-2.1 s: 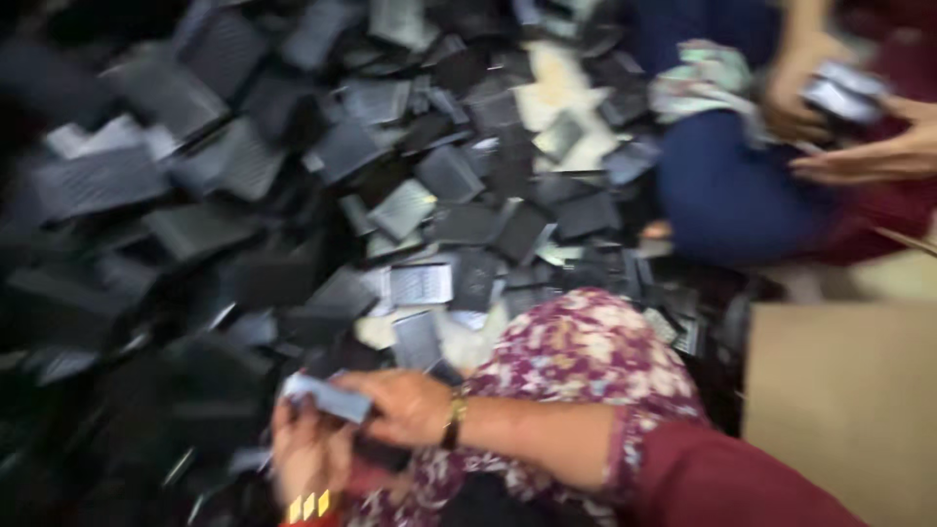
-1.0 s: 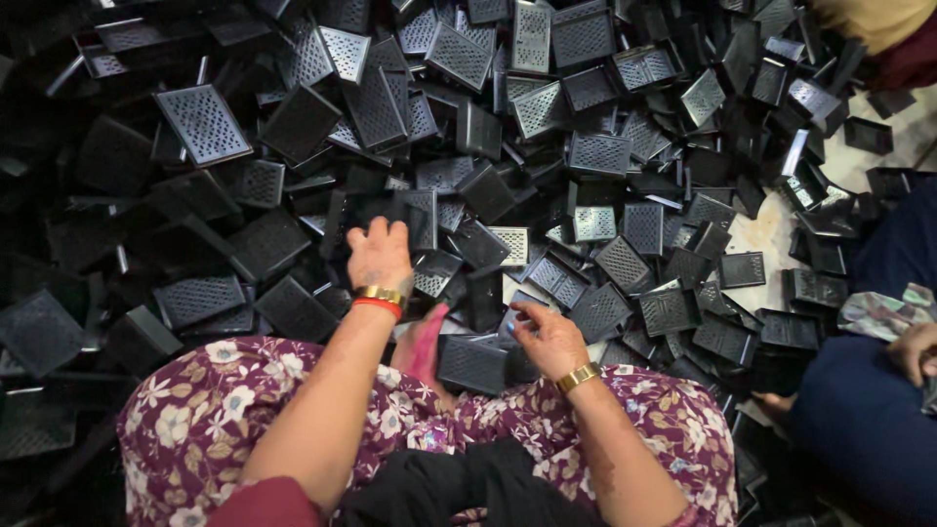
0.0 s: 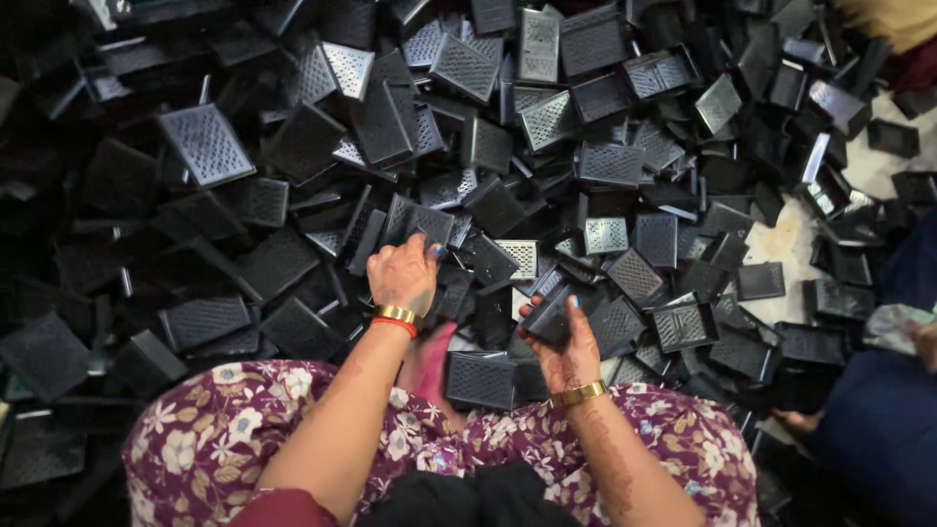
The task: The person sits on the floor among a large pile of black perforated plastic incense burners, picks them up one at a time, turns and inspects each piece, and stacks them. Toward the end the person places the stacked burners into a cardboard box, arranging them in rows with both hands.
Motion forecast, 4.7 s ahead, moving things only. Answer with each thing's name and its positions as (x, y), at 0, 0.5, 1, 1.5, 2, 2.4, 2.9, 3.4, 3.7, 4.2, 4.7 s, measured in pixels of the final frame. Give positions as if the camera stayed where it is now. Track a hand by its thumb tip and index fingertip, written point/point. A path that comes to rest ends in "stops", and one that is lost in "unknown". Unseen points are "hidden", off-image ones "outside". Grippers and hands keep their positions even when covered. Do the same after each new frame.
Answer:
black perforated incense burner: (549, 315) (555, 308) (557, 305) (541, 303) (519, 309) (517, 307) (481, 412) stops
black perforated incense burner: hidden hidden hidden hidden hidden hidden hidden (493, 292) (499, 323) (529, 301) (530, 300)
left hand: (436, 251)/(421, 244) (479, 270)/(464, 259) (513, 321)/(505, 289) (527, 318)/(511, 287) (511, 306)/(496, 279) (508, 293)/(496, 272) (515, 326)/(507, 307) (509, 296)/(487, 265) (483, 291)/(482, 274) (509, 316)/(507, 265) (516, 329)/(512, 270)
right hand: (577, 301)/(553, 297) (589, 304)/(553, 293) (582, 308)/(550, 292) (555, 319)/(547, 288) (535, 329)/(526, 297) (522, 337)/(532, 306) (560, 316)/(567, 305) (554, 313)/(550, 305) (573, 319)/(597, 288) (564, 318)/(557, 298) (553, 320)/(551, 300)

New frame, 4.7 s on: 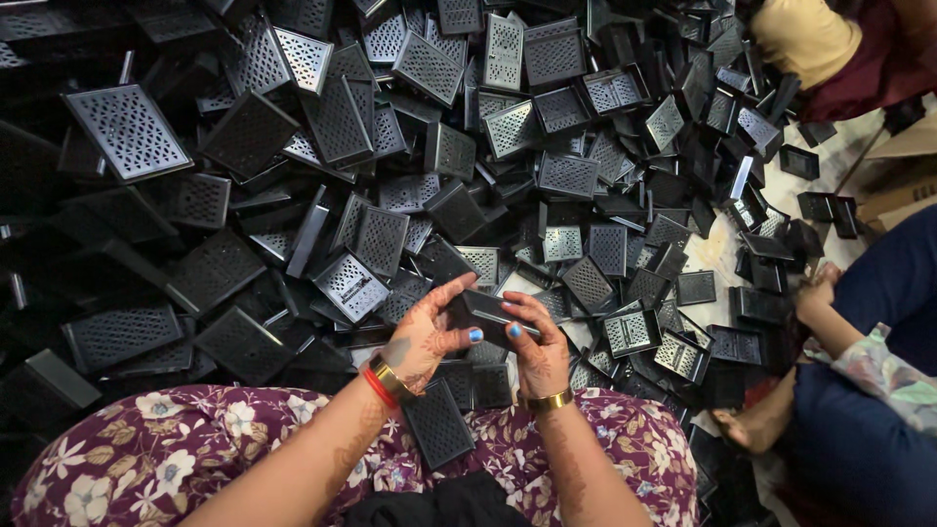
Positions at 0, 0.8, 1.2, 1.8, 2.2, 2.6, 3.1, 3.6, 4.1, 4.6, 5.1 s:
black perforated incense burner: (436, 425) (436, 425) (440, 440) (396, 420) stops
black perforated incense burner: (490, 310) (478, 311) (463, 337) (437, 381) stops
black perforated incense burner: hidden hidden hidden (456, 297) (423, 303) (439, 315) (458, 279) (428, 292) (448, 312) (443, 456) (443, 456)
left hand: (475, 339)/(470, 279) (467, 304)/(460, 285) (464, 402)/(457, 384) (473, 309)/(464, 267) (418, 280)/(412, 264) (436, 294)/(419, 278) (453, 304)/(421, 263) (415, 289)/(395, 268) (430, 271)/(421, 273) (454, 318)/(441, 271) (411, 271)/(415, 274)
right hand: (511, 329)/(508, 309) (502, 322)/(502, 301) (508, 323)/(512, 310) (478, 316)/(489, 286) (505, 300)/(511, 292) (444, 320)/(463, 278) (490, 316)/(489, 296) (438, 362)/(460, 307) (505, 304)/(486, 301) (508, 301)/(506, 286) (505, 337)/(515, 311)

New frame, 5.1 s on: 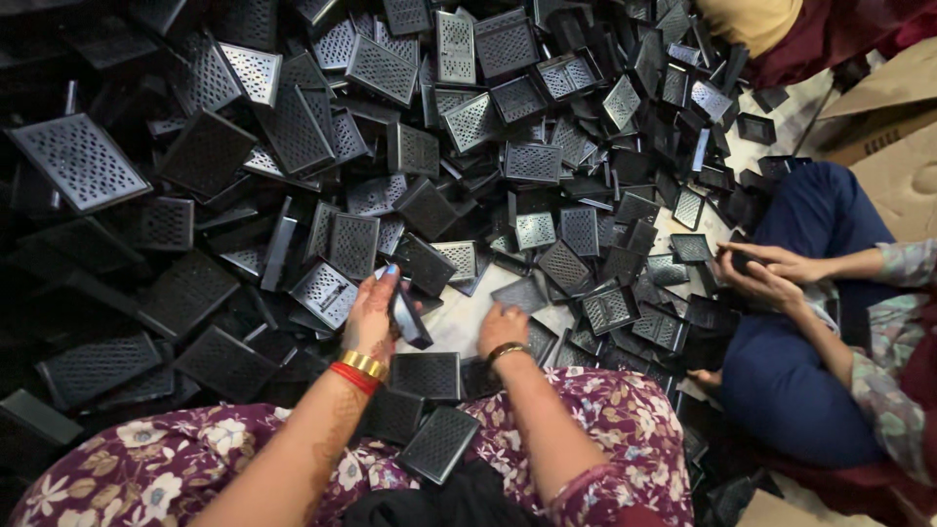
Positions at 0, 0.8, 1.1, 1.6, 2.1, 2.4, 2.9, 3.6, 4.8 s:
black perforated incense burner: (407, 312) (453, 323) (436, 312) (435, 296) (437, 293) (441, 293) (445, 297) (433, 426) (416, 417)
left hand: (393, 274)/(398, 276) (426, 299)/(441, 292) (424, 305)/(420, 273) (420, 300)/(420, 257) (430, 311)/(416, 255) (442, 317)/(425, 258) (440, 319)/(431, 268) (358, 294)/(346, 277) (432, 321)/(429, 312)
right hand: (493, 327)/(500, 301) (492, 296)/(486, 285) (450, 329)/(449, 295) (449, 343)/(447, 291) (472, 334)/(461, 300) (463, 333)/(459, 298) (461, 341)/(453, 299) (438, 364)/(436, 364) (460, 329)/(454, 302)

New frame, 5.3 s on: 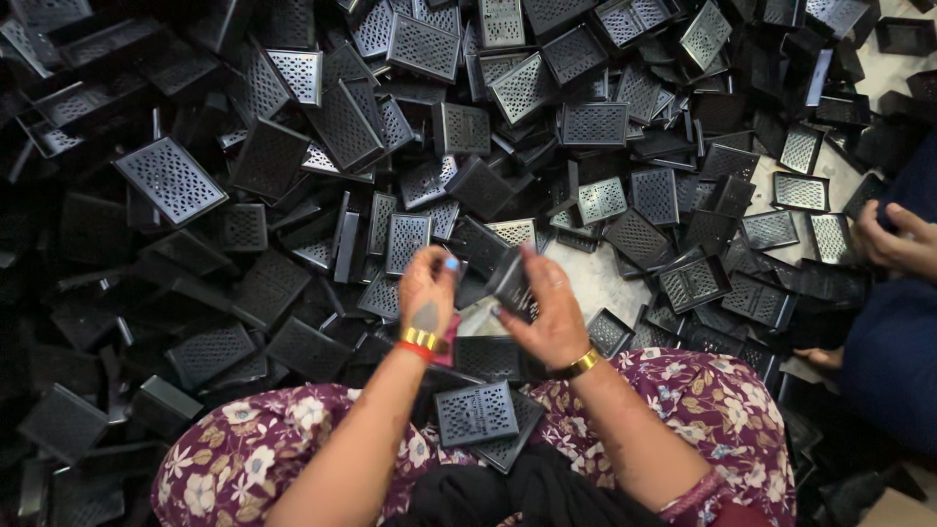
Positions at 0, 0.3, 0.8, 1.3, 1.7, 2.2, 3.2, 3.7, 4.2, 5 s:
black perforated incense burner: (512, 281) (532, 277) (503, 283) (485, 276) (498, 422) (505, 387) stops
black perforated incense burner: hidden hidden hidden hidden hidden (510, 280) (501, 296) (505, 297) (507, 302) (521, 283)
left hand: (458, 266)/(449, 257) (432, 260)/(402, 233) (501, 305)/(466, 257) (481, 271)/(458, 248) (401, 284)/(392, 262) (490, 304)/(484, 288) (478, 336)/(475, 255) (489, 341)/(482, 250) (476, 307)/(480, 260) (495, 280)/(493, 275)
right hand: (501, 313)/(526, 245) (534, 271)/(524, 255) (511, 284)/(503, 257) (498, 304)/(504, 274) (519, 351)/(519, 353) (506, 312)/(516, 254) (519, 339)/(509, 296) (542, 329)/(525, 292) (524, 355)/(517, 280) (565, 271)/(546, 261)

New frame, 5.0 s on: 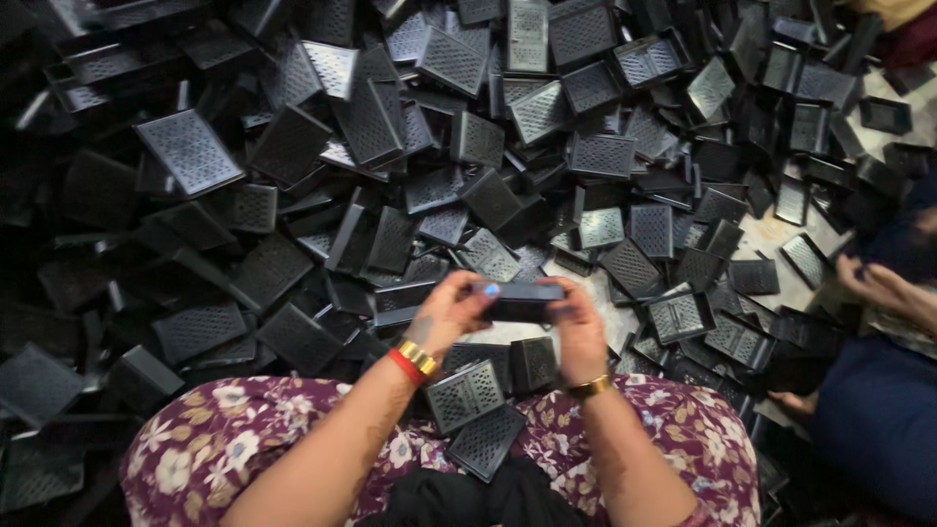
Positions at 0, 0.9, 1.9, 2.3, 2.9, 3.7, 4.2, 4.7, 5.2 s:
black perforated incense burner: hidden (499, 311) (493, 288) (502, 291) (487, 303) (510, 465) stops
black perforated incense burner: hidden hidden hidden hidden hidden (485, 260) (507, 263) (489, 275) (482, 282)
left hand: (495, 294)/(492, 289) (488, 295)/(487, 279) (513, 313)/(498, 255) (515, 322)/(498, 269) (476, 267)/(471, 269) (449, 260)/(411, 223) (485, 296)/(474, 264) (490, 300)/(470, 269) (475, 284)/(456, 257)
right hand: (565, 293)/(546, 281) (541, 309)/(514, 279) (532, 316)/(523, 274) (530, 311)/(520, 276) (553, 284)/(539, 269) (489, 292)/(500, 259) (541, 287)/(530, 270) (511, 312)/(508, 288) (494, 317)/(505, 291)

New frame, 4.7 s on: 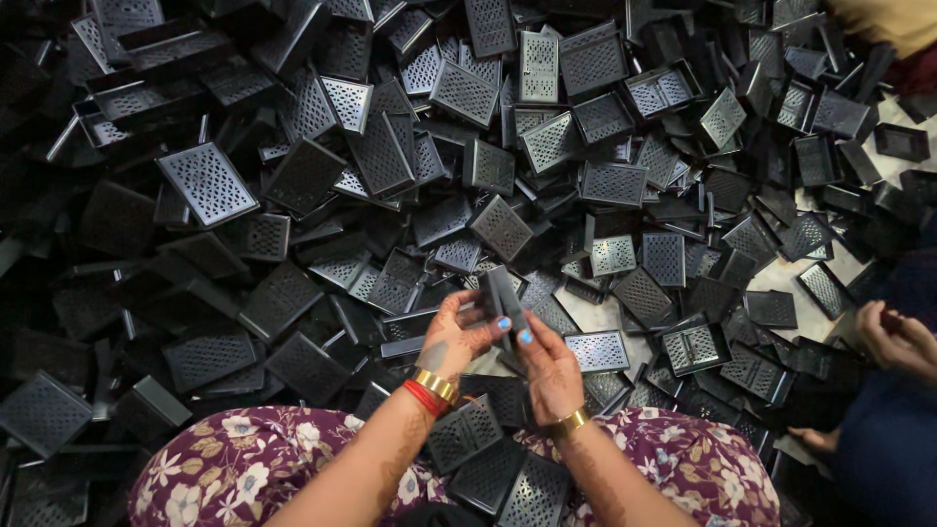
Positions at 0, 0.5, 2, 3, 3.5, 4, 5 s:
black perforated incense burner: (505, 305) (498, 311) (533, 456) (533, 456) (533, 456) hidden hidden
black perforated incense burner: hidden hidden (516, 329) (501, 324) (497, 332) (519, 421) (492, 425)
left hand: (505, 327)/(484, 294) (489, 309)/(469, 281) (398, 286)/(387, 256) (504, 355)/(490, 277) (482, 330)/(476, 302) (405, 296)/(410, 291) (468, 336)/(478, 320)
right hand: (526, 339)/(522, 313) (508, 344)/(520, 317) (532, 327)/(506, 316) (527, 368)/(519, 324) (522, 353)/(529, 324) (511, 372)/(500, 370) (542, 323)/(547, 316)

